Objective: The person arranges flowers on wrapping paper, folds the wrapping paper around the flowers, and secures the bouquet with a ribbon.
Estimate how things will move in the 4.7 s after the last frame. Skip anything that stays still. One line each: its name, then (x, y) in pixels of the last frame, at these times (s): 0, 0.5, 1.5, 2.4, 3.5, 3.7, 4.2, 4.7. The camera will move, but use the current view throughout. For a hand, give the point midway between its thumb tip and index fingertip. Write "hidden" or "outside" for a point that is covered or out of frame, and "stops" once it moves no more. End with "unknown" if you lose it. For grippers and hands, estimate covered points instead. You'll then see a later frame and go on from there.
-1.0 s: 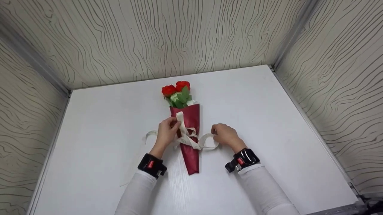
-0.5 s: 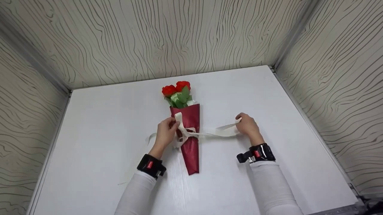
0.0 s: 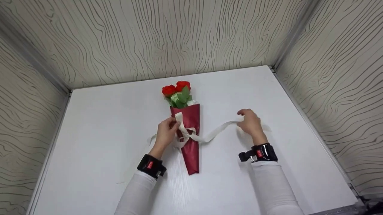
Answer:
left hand: (184, 127) (184, 127) (181, 130) (181, 133) (193, 155) (195, 158) (188, 145) (190, 130)
right hand: (242, 124) (206, 147) (204, 141) (193, 135) (197, 131) stops

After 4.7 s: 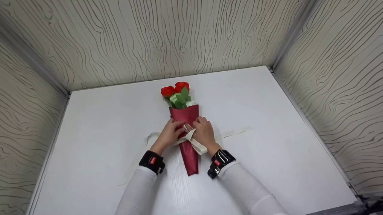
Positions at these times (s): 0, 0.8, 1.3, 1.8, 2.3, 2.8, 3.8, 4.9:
left hand: (189, 130) (184, 129) (180, 130) (172, 132) (164, 136) (158, 140) (157, 140) (152, 143)
right hand: (196, 133) (202, 135) (206, 129) (212, 122) (215, 126) (219, 126) (217, 123) (226, 129)

